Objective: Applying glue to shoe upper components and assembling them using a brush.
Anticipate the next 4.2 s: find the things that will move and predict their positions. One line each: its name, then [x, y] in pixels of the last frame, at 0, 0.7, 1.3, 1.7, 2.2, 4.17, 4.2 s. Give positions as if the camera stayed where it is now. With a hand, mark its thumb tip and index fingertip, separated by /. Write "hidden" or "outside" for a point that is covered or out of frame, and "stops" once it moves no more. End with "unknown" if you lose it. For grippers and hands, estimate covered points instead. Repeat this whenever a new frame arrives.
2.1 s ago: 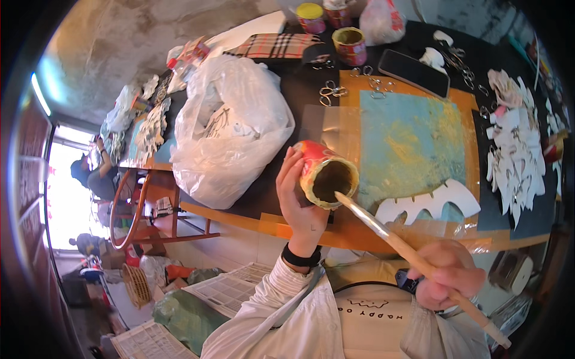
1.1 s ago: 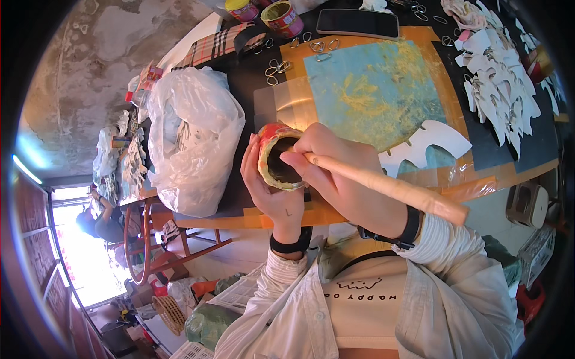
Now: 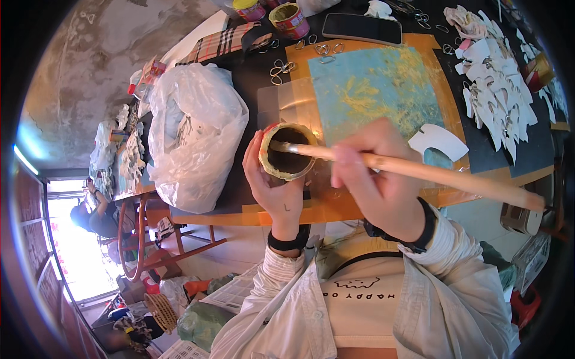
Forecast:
red and yellow glue can: [287, 151] [275, 140] [268, 143] stops
wooden-handled glue brush: [400, 167] [442, 159] [469, 168] [456, 166] [458, 182] [433, 206] [432, 207]
white scalloped shoe upper piece: [420, 142] [420, 142] [420, 142] [403, 156] [403, 151] [405, 139] [405, 139]
left hand: [305, 157]/[257, 138] [305, 154]/[259, 139] [338, 196]/[324, 197] [362, 177]/[350, 166] [360, 176]/[354, 167] stops
right hand: [339, 155]/[345, 155] [450, 147]/[443, 147] [507, 181]/[493, 169] [487, 167]/[473, 165] [490, 192]/[479, 181] [425, 215]/[431, 211] [424, 214]/[430, 210]

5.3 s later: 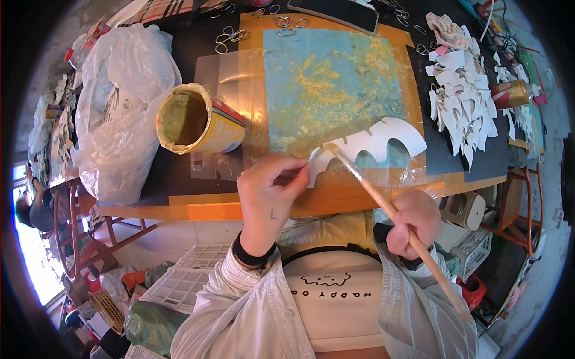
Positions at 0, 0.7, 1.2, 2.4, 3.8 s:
wooden-handled glue brush: [395, 216] [405, 209] [389, 189] [406, 180] [447, 193]
white scalloped shoe upper piece: [367, 140] [370, 135] [365, 124] [367, 140] [371, 137]
right hand: [386, 222]/[393, 220] [396, 211]/[399, 204] [374, 191]/[379, 189] [412, 198]/[412, 184] [457, 193]/[456, 176]

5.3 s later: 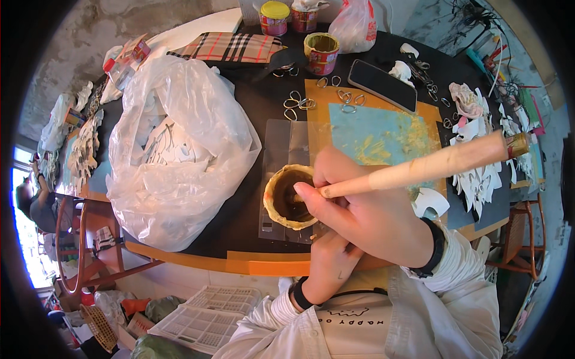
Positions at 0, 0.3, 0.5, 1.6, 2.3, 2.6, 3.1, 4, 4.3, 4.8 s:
wooden-handled glue brush: [395, 177] [431, 175] [454, 171] [449, 285] [450, 290] [448, 287] [445, 281] [436, 282] [436, 279] [440, 278]
white scalloped shoe upper piece: [428, 201] [391, 220] [406, 216] [405, 235] [407, 240] [408, 237] [407, 237] stops
left hand: [363, 237]/[356, 230] [365, 235]/[363, 229] [366, 233]/[364, 227] [361, 260]/[370, 256] [361, 263]/[369, 258] [361, 262]/[369, 257] [361, 261]/[369, 256] [358, 259]/[367, 253] stops
right hand: [305, 194]/[329, 194] [397, 160]/[410, 175] [446, 146]/[452, 171] [449, 290]/[452, 280] [454, 295]/[453, 286] [448, 288]/[448, 281] [448, 281]/[448, 274] [438, 288]/[439, 277] [441, 289]/[442, 280] [447, 289]/[447, 281]

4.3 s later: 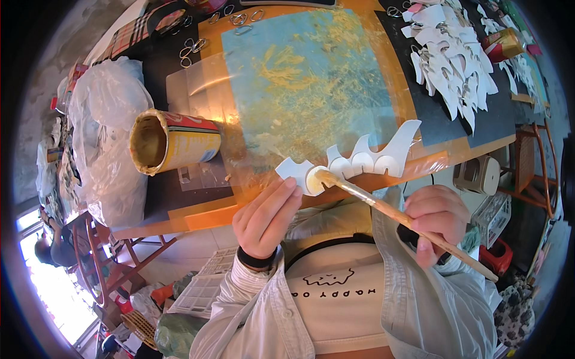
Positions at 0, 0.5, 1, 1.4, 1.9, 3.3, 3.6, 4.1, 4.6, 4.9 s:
wooden-handled glue brush: [406, 221] [414, 218] [417, 229] [405, 221] [405, 227] [411, 208] [422, 205] [424, 201] [402, 192] [398, 200]
white scalloped shoe upper piece: [350, 163] [350, 161] [350, 164] [351, 162] [351, 163] [349, 166] [350, 167] [350, 155] stops
left hand: [294, 198]/[294, 189] [292, 194]/[293, 190] [291, 193]/[294, 190] [288, 193]/[292, 194] [291, 196]/[295, 193] [292, 196]/[296, 192] [290, 190]/[289, 188] [282, 176]/[278, 171] stops
right hand: [416, 237]/[416, 222] [427, 237]/[425, 223] [416, 237]/[415, 223] [408, 234]/[408, 216] [410, 237]/[405, 224] [427, 215]/[408, 202] [464, 197]/[442, 189] [447, 207]/[433, 191] [406, 195]/[399, 181] [417, 209]/[411, 186]

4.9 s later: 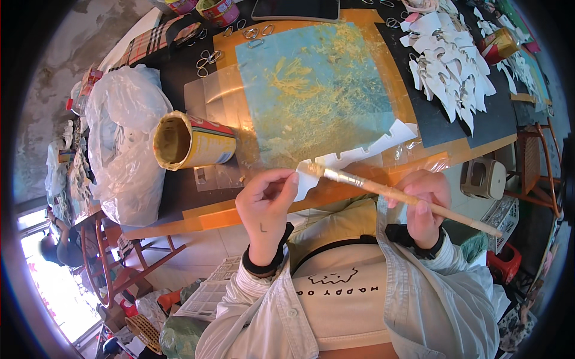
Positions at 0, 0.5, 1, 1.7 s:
wooden-handled glue brush: [400, 195] [422, 139] [385, 104] [385, 109]
white scalloped shoe upper piece: [356, 154] [351, 153] [325, 161] [351, 257]
left hand: [293, 176]/[290, 173] [292, 178]/[288, 174] [279, 198]/[270, 195] [284, 248]/[284, 237]
right hand: [418, 203]/[412, 183] [421, 159]/[422, 144] [410, 119]/[387, 93] [456, 127]/[448, 105]

